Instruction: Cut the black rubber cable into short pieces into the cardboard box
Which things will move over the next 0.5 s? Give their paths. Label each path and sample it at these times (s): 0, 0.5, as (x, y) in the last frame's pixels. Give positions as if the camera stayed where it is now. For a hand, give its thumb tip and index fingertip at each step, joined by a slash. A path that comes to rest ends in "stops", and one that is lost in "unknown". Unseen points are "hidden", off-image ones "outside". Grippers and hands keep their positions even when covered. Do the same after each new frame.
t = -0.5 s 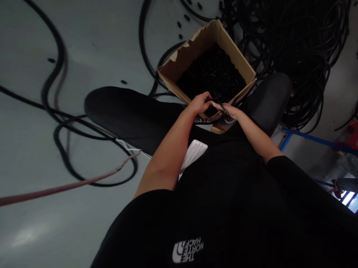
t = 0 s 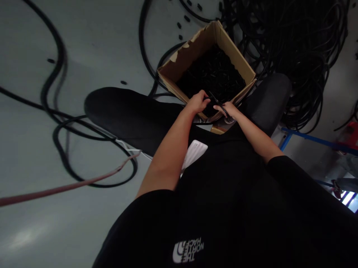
right hand: (208, 108)/(220, 108) (213, 102)/(219, 104)

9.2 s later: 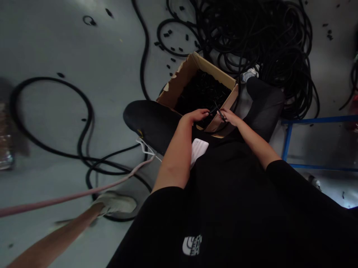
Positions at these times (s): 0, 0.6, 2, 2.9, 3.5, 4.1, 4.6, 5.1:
left hand: (209, 115)/(210, 116) (207, 111)/(209, 113) (209, 116)/(207, 118) (213, 111)/(212, 114) (207, 107)/(209, 111) (215, 112)/(209, 108) (215, 113)/(210, 111) (211, 109)/(208, 107)

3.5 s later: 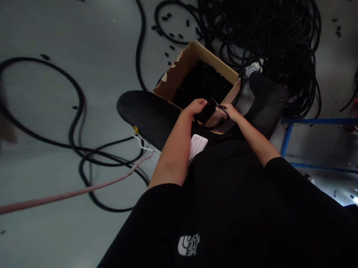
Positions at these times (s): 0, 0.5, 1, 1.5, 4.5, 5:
black rubber cable: (208, 103) (211, 105) (212, 106) (210, 103) (171, 101) (165, 89)
left hand: (207, 102)/(209, 105) (215, 107)/(209, 103) (215, 108)/(210, 106) (211, 104)/(208, 102) (142, 67)/(153, 86) (173, 74)/(174, 82)
right hand: (210, 109)/(216, 109) (209, 108)/(214, 109) (208, 107)/(215, 110) (210, 109)/(216, 112) (212, 107)/(221, 105) (211, 117)/(216, 113)

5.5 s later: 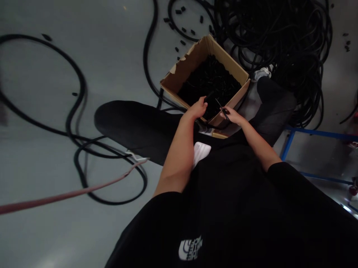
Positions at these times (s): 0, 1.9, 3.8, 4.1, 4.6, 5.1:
black-handled scissors: (223, 109) hidden (218, 109) (217, 110) (222, 110) (214, 112)
left hand: (207, 104)/(207, 98) (209, 107)/(213, 105) (208, 107)/(209, 104) (209, 108)/(209, 103) (210, 102)/(208, 100) (217, 104)/(212, 102)

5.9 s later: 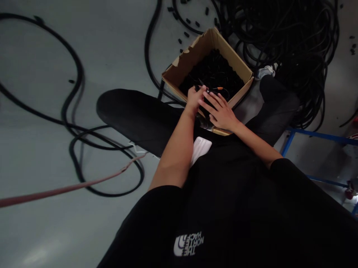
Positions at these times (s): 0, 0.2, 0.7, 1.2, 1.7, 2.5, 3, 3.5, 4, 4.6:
black-handled scissors: (209, 91) (208, 89) (200, 81) (221, 105) (224, 102) (215, 96) (210, 93) (212, 96) (218, 97) (207, 88)
black rubber cable: (199, 91) (199, 91) (202, 101) (231, 96) (235, 96) (232, 96) (236, 102) (237, 102) (225, 107) (241, 91)
left hand: (210, 80)/(206, 90) (208, 76)/(207, 86) (197, 66)/(201, 78) (225, 95)/(216, 100) (225, 106)/(218, 100) (221, 98)/(211, 93) (213, 77)/(216, 97) (224, 96)/(215, 99) (229, 99)/(214, 94) (213, 77)/(214, 90)
right hand: (210, 118)/(194, 100) (213, 110)/(204, 93) (207, 115)/(211, 119) (220, 100)/(222, 106) (219, 101)/(224, 104) (220, 100)/(220, 97) (230, 88)/(232, 95) (225, 92)/(228, 96) (211, 109)/(216, 107) (232, 87)/(233, 95)

